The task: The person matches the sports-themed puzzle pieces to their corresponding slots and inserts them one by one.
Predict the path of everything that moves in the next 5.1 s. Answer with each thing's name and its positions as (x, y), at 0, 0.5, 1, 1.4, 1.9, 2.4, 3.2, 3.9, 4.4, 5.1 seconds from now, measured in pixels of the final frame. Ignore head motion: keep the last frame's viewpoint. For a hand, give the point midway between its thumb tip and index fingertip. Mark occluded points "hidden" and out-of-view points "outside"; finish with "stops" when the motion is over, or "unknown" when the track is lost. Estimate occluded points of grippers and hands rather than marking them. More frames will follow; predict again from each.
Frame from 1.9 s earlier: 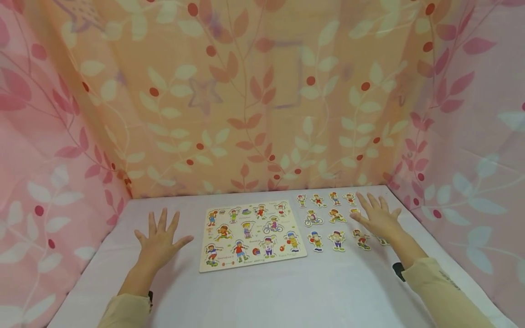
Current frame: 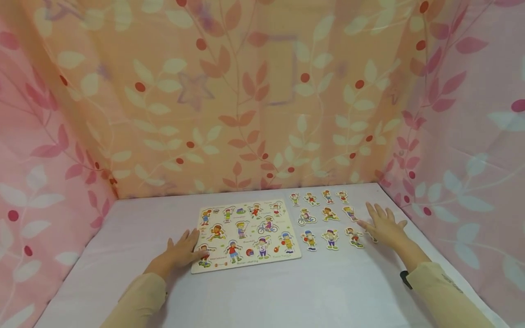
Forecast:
right hand: (362, 214) (354, 211) (341, 202) (342, 201) (334, 199) (331, 196) (329, 198) (330, 196) (331, 197) (319, 199)

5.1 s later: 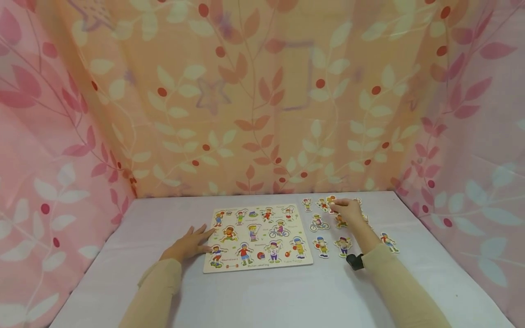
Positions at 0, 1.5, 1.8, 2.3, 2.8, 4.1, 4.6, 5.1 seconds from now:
basketball player puzzle piece: (331, 204) (288, 216) (280, 217) (272, 217) (262, 219) (223, 218) (221, 218) (219, 218)
left hand: (211, 243) (210, 252) (209, 256) (209, 256) unknown
right hand: (331, 205) (286, 217) (279, 218) (270, 219) (258, 221) (220, 217) (218, 217) (217, 221)

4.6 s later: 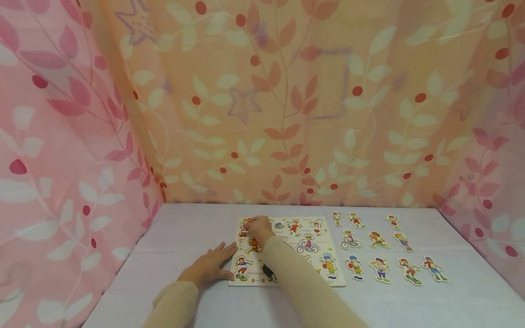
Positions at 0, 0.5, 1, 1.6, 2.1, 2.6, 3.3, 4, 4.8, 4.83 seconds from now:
right hand: (243, 225) (242, 230) (243, 231) (251, 224) (272, 217) (294, 210) (323, 208) (336, 213) (336, 220) (336, 220)

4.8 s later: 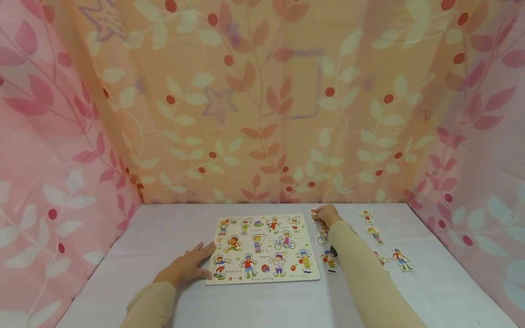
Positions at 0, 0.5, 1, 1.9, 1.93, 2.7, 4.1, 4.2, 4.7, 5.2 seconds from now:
green-shirted athlete puzzle piece: (315, 216) (315, 215) (309, 213) (297, 216) (296, 216) (284, 218) (262, 223) (259, 223) (247, 224) (245, 224)
right hand: (314, 217) (314, 217) (305, 213) (291, 214) (290, 214) (280, 217) (257, 222) (255, 223) (244, 224) (241, 227)

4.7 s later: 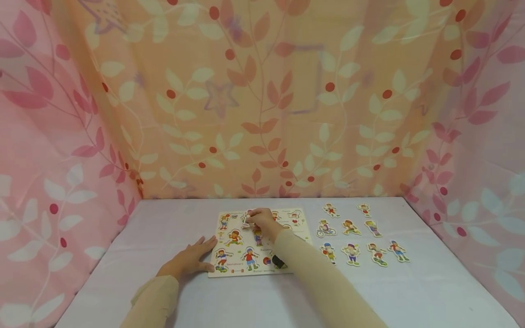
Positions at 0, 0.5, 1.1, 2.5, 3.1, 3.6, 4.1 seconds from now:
right hand: (245, 219) (242, 222) (243, 223) (273, 208) (298, 201) (318, 199) (330, 205)

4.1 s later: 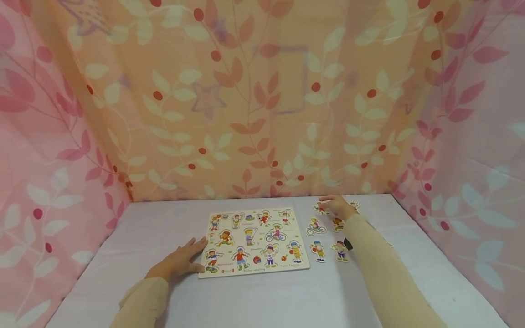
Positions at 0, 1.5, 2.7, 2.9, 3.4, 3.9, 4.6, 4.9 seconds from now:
red-clad soccer player puzzle piece: (322, 209) (321, 208) (320, 203) (319, 203) (316, 202) (309, 205) (292, 210) (288, 211)
right hand: (320, 204) (322, 208) (320, 204) (318, 203) (315, 202) (308, 205) (293, 209) (288, 210)

